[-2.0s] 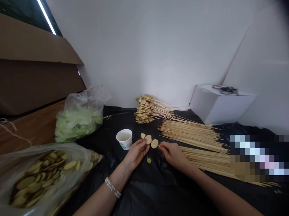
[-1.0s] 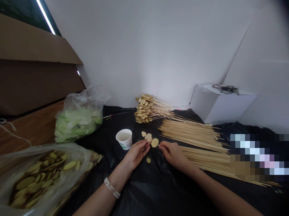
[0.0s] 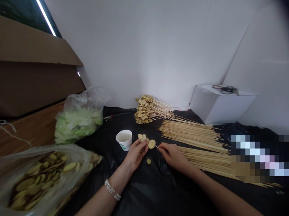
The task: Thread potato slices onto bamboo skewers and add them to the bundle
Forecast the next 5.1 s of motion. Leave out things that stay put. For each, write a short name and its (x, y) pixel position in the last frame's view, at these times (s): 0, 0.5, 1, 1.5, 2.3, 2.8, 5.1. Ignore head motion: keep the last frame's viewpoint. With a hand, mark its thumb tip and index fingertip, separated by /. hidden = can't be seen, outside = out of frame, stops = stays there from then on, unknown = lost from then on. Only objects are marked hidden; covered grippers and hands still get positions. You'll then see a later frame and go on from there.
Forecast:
bamboo skewer loaded with potato slices: (152, 144) (152, 142) (164, 129) (155, 99) hidden hidden hidden
left hand: (147, 141)/(145, 139) (149, 142)/(146, 138) (155, 147)/(153, 145) (154, 150)/(155, 148) (157, 150)/(158, 150) (160, 153)/(159, 151) (72, 167)/(73, 163)
right hand: (159, 148)/(157, 152) (161, 147)/(160, 150) (173, 133)/(171, 134) (162, 101)/(160, 103) (174, 121)/(172, 123) (180, 145)/(177, 146) (164, 152)/(165, 155)

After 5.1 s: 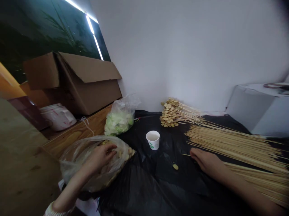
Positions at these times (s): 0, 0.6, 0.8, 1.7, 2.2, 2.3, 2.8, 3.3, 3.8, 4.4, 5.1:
white paper cup: (153, 140) (159, 140) (162, 140) (181, 152) (187, 151) (189, 150) (186, 149) (159, 135) stops
thin bamboo skewer: (191, 156) (192, 155) (195, 146) (201, 151) (205, 155) (208, 155) (200, 151) (195, 148) (194, 147) (196, 145) (192, 147)
small potato slice: (176, 167) (176, 167) (176, 167) (176, 167) (176, 167) (176, 167) (176, 167) (176, 167) (176, 167) (176, 167) (182, 168)
handful of potato slices: hidden (158, 141) (164, 141) (174, 154) (179, 162) (179, 163) hidden hidden hidden hidden hidden
left hand: (119, 151)/(119, 149) (161, 146)/(154, 126) (168, 146)/(156, 126) (174, 141)/(181, 143) (178, 147)/(185, 147) (179, 148)/(186, 149) (179, 148)/(184, 151) (157, 138)/(154, 133) (154, 136)/(152, 132) (154, 131)/(152, 129) (184, 173)/(183, 166)
right hand: (194, 156)/(194, 160) (194, 154)/(194, 158) (196, 149)/(195, 149) (186, 161)/(185, 144) (195, 159)/(195, 140) (197, 157)/(198, 140) (193, 159)/(193, 141) (195, 150)/(194, 149) (195, 150)/(194, 149) (198, 150)/(195, 149) (197, 152)/(190, 145)

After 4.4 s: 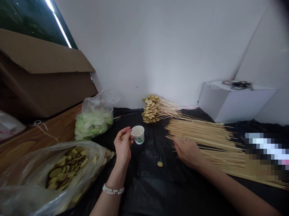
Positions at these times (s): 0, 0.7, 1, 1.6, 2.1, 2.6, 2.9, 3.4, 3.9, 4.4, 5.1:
thin bamboo skewer: (173, 139) (169, 141) (169, 141) (164, 151) (160, 157) (166, 164) (167, 160) (169, 156) (170, 152) (168, 143) (166, 145)
handful of potato slices: hidden hidden hidden (151, 151) (157, 156) (155, 152) (157, 154) (157, 151) (156, 160) (151, 154) (151, 154)
round potato slice: hidden hidden hidden hidden hidden hidden hidden (163, 153) (166, 148) (156, 141) (156, 141)
left hand: (132, 131)/(130, 128) (163, 168)/(162, 162) (161, 156)/(160, 158) (148, 140)/(157, 139) (153, 142)/(165, 143) (153, 144)/(159, 142) (156, 145)/(161, 145) (154, 143)/(159, 144) (163, 148)/(162, 147) (154, 143)/(155, 141) (155, 144)/(154, 141)
right hand: (174, 143)/(173, 143) (174, 145)/(168, 140) (174, 145)/(168, 140) (171, 153)/(162, 147) (166, 158)/(158, 152) (162, 166)/(158, 153) (162, 161)/(161, 152) (164, 159)/(163, 150) (167, 153)/(167, 144) (173, 147)/(167, 143) (174, 149)/(166, 143)

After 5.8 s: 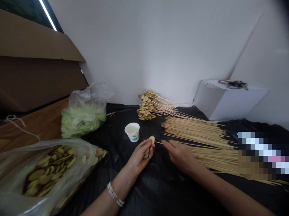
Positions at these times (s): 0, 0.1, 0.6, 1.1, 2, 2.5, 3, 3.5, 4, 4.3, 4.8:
round potato slice: (152, 140) (152, 140) (152, 141) (154, 142) (151, 140) (153, 141) (154, 142) (151, 140) (155, 142) (156, 143) (161, 139)
left hand: (151, 142)/(150, 140) (151, 142)/(150, 140) (152, 143)/(150, 142) (154, 144)/(152, 143) (151, 142)/(149, 142) (154, 143)/(151, 143) (156, 143)/(153, 144) (154, 142)/(151, 143) (157, 144)/(152, 144) (159, 145)/(154, 146) (149, 139)/(154, 140)
right hand: (169, 148)/(162, 142) (169, 147)/(162, 142) (169, 148)/(166, 150) (169, 149)/(165, 153) (167, 148)/(166, 151) (167, 148)/(166, 152) (166, 147)/(165, 151) (169, 150)/(165, 152) (166, 150)/(164, 153) (169, 152)/(165, 154) (169, 145)/(165, 146)

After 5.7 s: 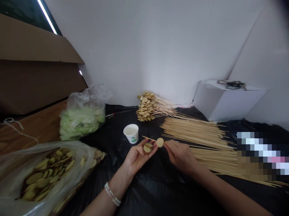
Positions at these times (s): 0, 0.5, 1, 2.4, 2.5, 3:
handful of potato slices: (148, 148) (147, 148) (144, 154) (143, 150) (143, 149) (140, 150)
left hand: (145, 156)/(148, 141) (150, 142)/(149, 141) (149, 141)/(148, 139) (143, 139)/(149, 136) stops

